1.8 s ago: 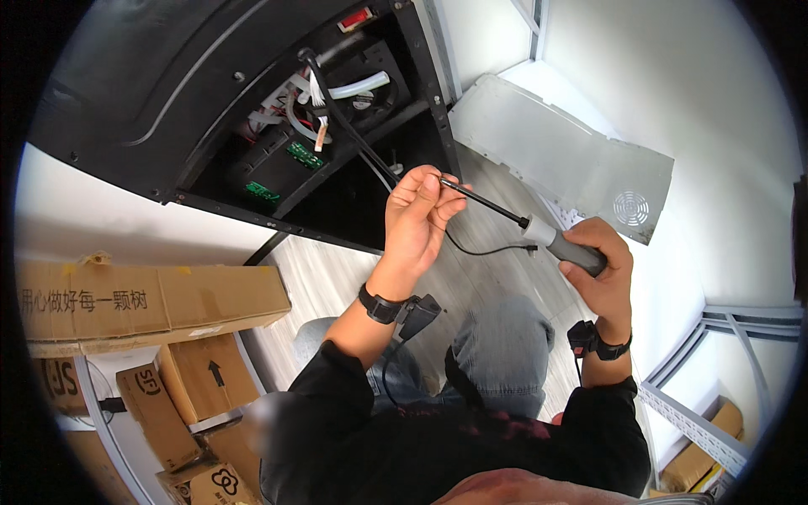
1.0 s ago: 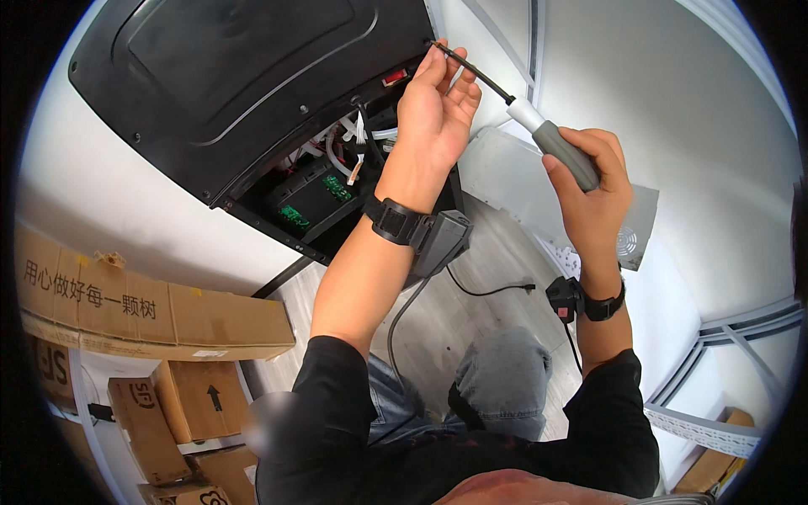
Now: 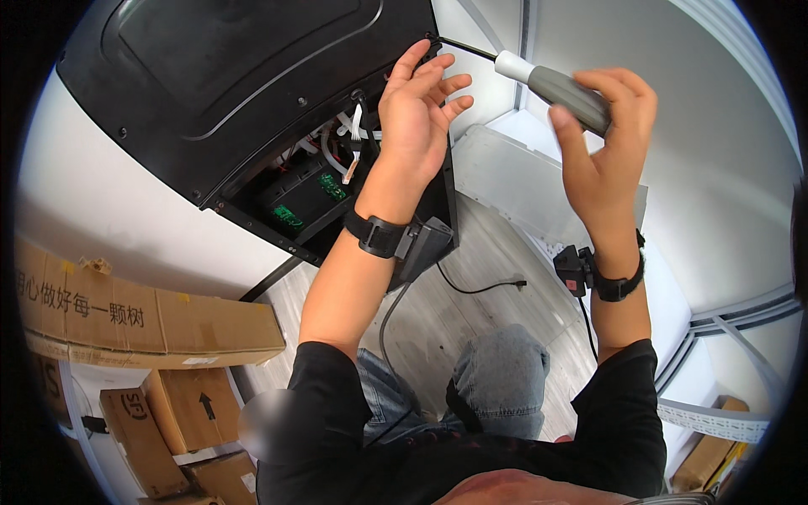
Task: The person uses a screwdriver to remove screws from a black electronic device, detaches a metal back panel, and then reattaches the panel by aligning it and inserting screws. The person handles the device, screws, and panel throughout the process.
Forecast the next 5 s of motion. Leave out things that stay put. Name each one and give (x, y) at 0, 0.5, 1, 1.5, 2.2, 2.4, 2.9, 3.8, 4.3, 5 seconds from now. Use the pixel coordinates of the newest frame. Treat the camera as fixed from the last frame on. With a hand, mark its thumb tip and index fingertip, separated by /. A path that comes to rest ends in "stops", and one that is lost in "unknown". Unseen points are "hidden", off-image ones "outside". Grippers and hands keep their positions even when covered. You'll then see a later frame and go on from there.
gray-handled screwdriver: (515, 67) (512, 63) (512, 60) (507, 59) (504, 58) (508, 63) (519, 67) (512, 61) (504, 66) (605, 169)
left hand: (434, 66)/(427, 46) (433, 71)/(427, 46) (431, 70)/(427, 46) (432, 73)/(427, 47) (430, 74)/(426, 46) (427, 72)/(423, 46) (425, 71)/(421, 45) (423, 72)/(421, 47) (422, 72)/(420, 47) (466, 111)/(471, 85)
right hand: (559, 104)/(583, 73) (571, 104)/(614, 66) (570, 88)/(622, 52) (554, 99)/(617, 56) (551, 84)/(593, 56) (549, 93)/(584, 75) (551, 101)/(588, 83) (551, 97)/(585, 72) (539, 110)/(560, 80) (622, 212)/(614, 217)

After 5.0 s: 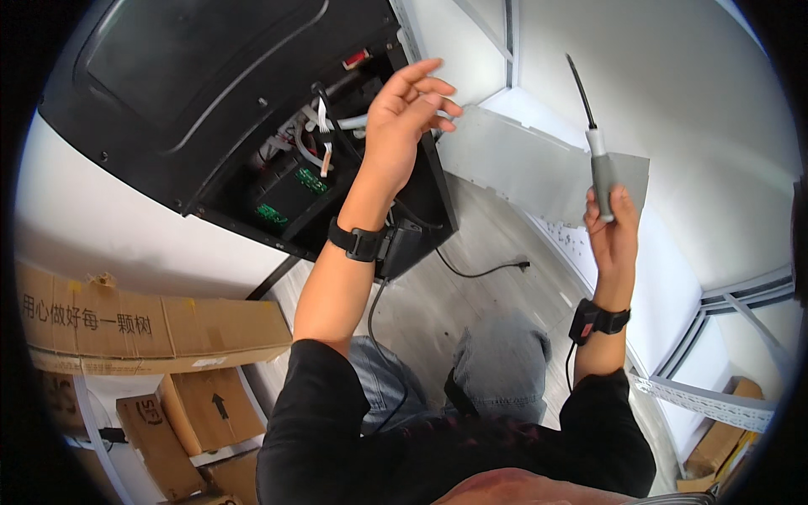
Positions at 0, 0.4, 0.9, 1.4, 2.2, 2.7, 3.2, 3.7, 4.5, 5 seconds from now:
gray-handled screwdriver: (596, 140) (539, 201) (602, 260) (605, 265) (617, 284) stops
left hand: (433, 90)/(439, 62) (455, 209)/(462, 196) (485, 254)/(487, 247) (529, 259)/(529, 256) (566, 264)/(564, 259) (555, 236)/(550, 229) (557, 231)/(549, 226) (558, 230)/(551, 224) (559, 232)/(554, 228) (547, 232)/(543, 228)
right hand: (619, 186)/(610, 192) (559, 235)/(555, 213) (584, 277)/(587, 270) (590, 264)/(595, 261) (612, 290)/(624, 290) (621, 283)/(629, 284) (591, 263)/(597, 262) (587, 266)/(590, 265) (582, 253)/(585, 247) (577, 241)/(579, 241)

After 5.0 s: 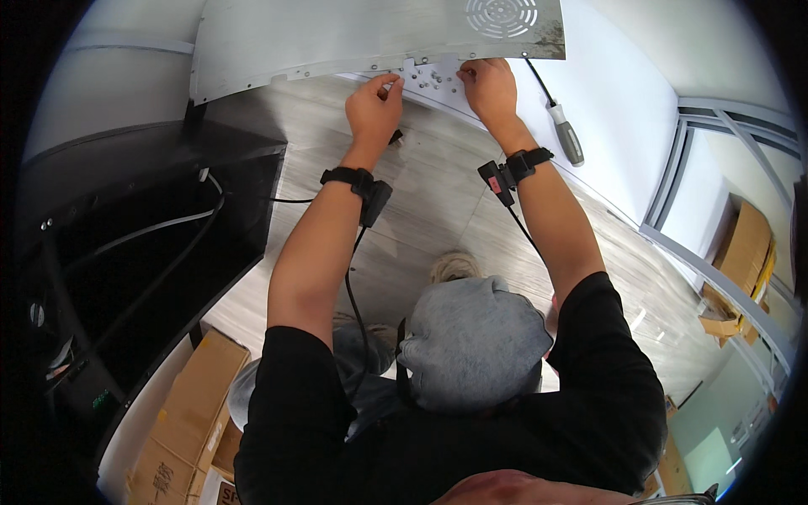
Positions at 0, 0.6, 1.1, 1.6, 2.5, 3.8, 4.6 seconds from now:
gray metal back panel with vent: (372, 29) (372, 29) (353, 7) outside outside outside (132, 155)
black power cord: (275, 199) (275, 199) (275, 199) (275, 199) (275, 199) (238, 254) (204, 402)
left hand: (402, 82)/(394, 78) (387, 132)/(390, 128) (353, 146)/(356, 132) (303, 158)/(306, 146) (316, 144)/(308, 130) (310, 292)/(318, 277) (250, 461)/(265, 443)
right hand: (462, 72)/(466, 68) (512, 68)/(501, 59) (511, 19)/(507, 21) outside unknown

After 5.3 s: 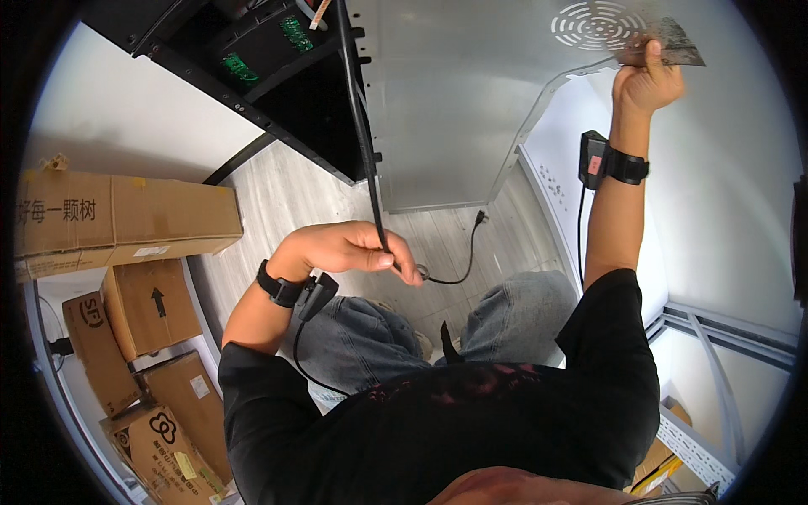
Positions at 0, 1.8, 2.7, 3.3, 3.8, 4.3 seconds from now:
gray metal back panel with vent: (461, 82) (395, 114) (382, 116) (361, 112) (371, 117) (389, 107)
black power cord: (375, 202) (414, 140) stops
left hand: (394, 262)/(412, 279) (340, 170)/(348, 158) (251, 108)/(267, 130) (231, 115)/(249, 129) (233, 111)/(249, 129) (258, 104)/(265, 128)
right hand: (653, 40)/(656, 32) outside outside (553, 8)/outside (504, 35)/(491, 45) (524, 21)/(518, 36)

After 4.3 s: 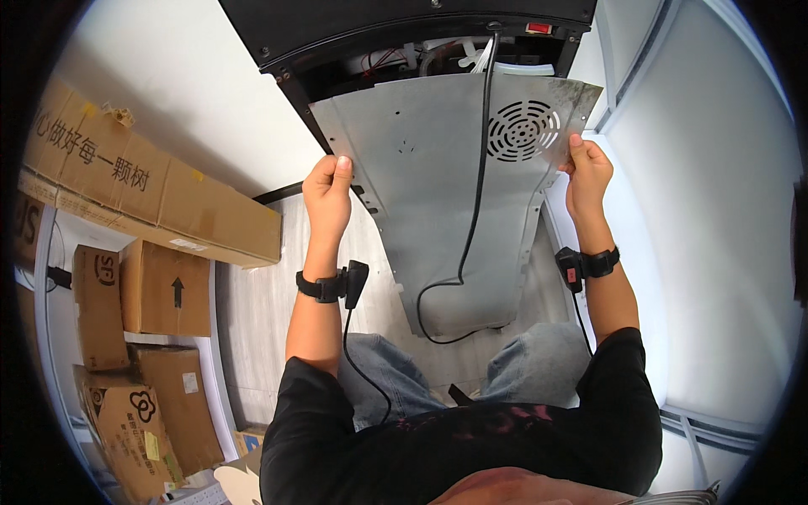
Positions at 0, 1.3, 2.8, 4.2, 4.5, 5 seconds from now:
gray metal back panel with vent: (454, 192) (454, 185) (453, 164) (470, 170) (467, 163) (480, 167)
left hand: (346, 157)/(346, 179) (341, 151)/(347, 174) (329, 135)/(322, 152) (447, 150)/(488, 113) unknown
right hand: (574, 134)/(567, 146) (577, 116)/(574, 135) (567, 103)/(562, 120) (565, 103)/(566, 114) (562, 108)/(566, 120) (576, 68)/(578, 68)

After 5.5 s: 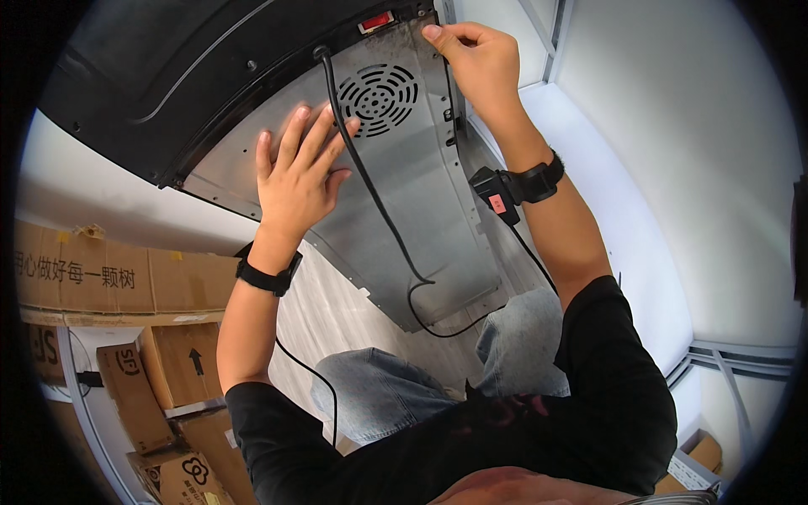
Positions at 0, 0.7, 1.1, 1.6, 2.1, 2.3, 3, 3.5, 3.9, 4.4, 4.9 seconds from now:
right hand: (425, 30)/(435, 39) (422, 35)/(435, 36) (482, 55)/(471, 45) (441, 63)/(439, 59) (436, 56)/(444, 61) (432, 56)/(448, 64) (432, 62)/(449, 66) (432, 58)/(453, 68) (433, 50)/(452, 63) (433, 50)/(454, 65) (437, 55)/(450, 62)

